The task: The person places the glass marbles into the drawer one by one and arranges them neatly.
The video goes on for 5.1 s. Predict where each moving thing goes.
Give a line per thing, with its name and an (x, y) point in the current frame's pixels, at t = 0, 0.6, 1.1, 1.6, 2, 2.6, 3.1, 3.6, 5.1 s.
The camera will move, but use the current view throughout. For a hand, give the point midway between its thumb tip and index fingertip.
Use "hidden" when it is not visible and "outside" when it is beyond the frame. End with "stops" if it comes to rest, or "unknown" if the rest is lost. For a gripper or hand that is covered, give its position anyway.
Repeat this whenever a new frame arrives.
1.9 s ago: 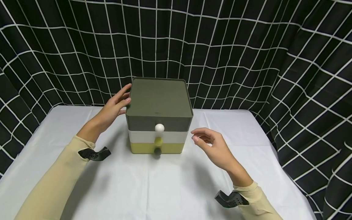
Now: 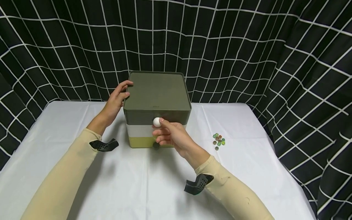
dark green drawer with white knob: (157, 118) (158, 120) (159, 123) (158, 127) (158, 131) (160, 134) (159, 136) stops
right hand: (166, 123) (166, 127) (166, 132) (165, 140) (165, 147) (167, 153) (166, 156) (165, 157) (202, 165)

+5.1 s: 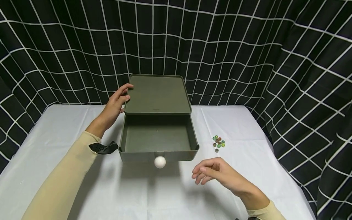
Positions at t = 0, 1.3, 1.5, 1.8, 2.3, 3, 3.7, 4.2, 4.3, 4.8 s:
right hand: (202, 166) (231, 122) (232, 122) (233, 123) (231, 127) (228, 135) (226, 137) stops

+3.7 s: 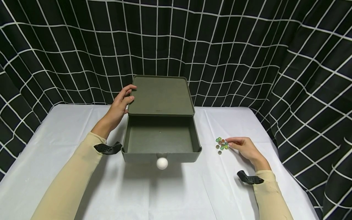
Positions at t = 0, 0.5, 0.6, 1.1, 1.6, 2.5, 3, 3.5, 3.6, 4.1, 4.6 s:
blue-green glass marble: (227, 144) (227, 144) (227, 144) (226, 144) (227, 144) (226, 132) (222, 125) (217, 123) (215, 123) (206, 123) (196, 127)
right hand: (230, 139) (229, 139) (229, 140) (229, 140) (230, 140) (229, 130) (225, 124) (221, 123) (219, 123) (211, 122) (202, 126)

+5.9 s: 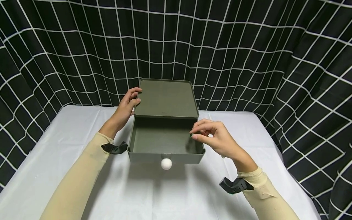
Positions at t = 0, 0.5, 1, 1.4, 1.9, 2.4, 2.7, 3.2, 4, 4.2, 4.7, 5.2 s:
blue-green glass marble: (191, 135) (191, 135) (189, 152) hidden hidden hidden hidden hidden hidden hidden hidden hidden
right hand: (199, 133) (198, 134) (200, 132) (206, 129) (217, 128) (224, 128) (227, 128) (228, 130) (229, 139) stops

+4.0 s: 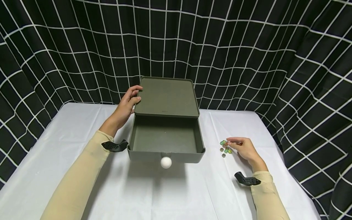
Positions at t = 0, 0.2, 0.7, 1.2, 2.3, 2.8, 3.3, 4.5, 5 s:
orange-red glass marble: (227, 144) (227, 144) (226, 144) (226, 144) (226, 144) (228, 143) (230, 141) (220, 129) (215, 129)
right hand: (230, 138) (229, 139) (229, 140) (229, 140) (229, 141) (230, 139) (232, 136) (224, 127) (220, 127)

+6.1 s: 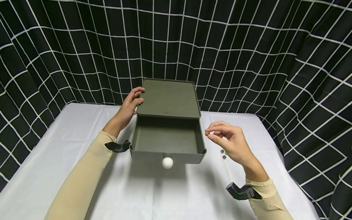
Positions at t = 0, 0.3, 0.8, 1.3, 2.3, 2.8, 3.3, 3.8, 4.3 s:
orange-red glass marble: (207, 133) (200, 136) (195, 139) (194, 141) hidden hidden hidden hidden hidden
right hand: (213, 132) (206, 135) (202, 138) (201, 140) (221, 129) (226, 129) (227, 127) (229, 128) (230, 133)

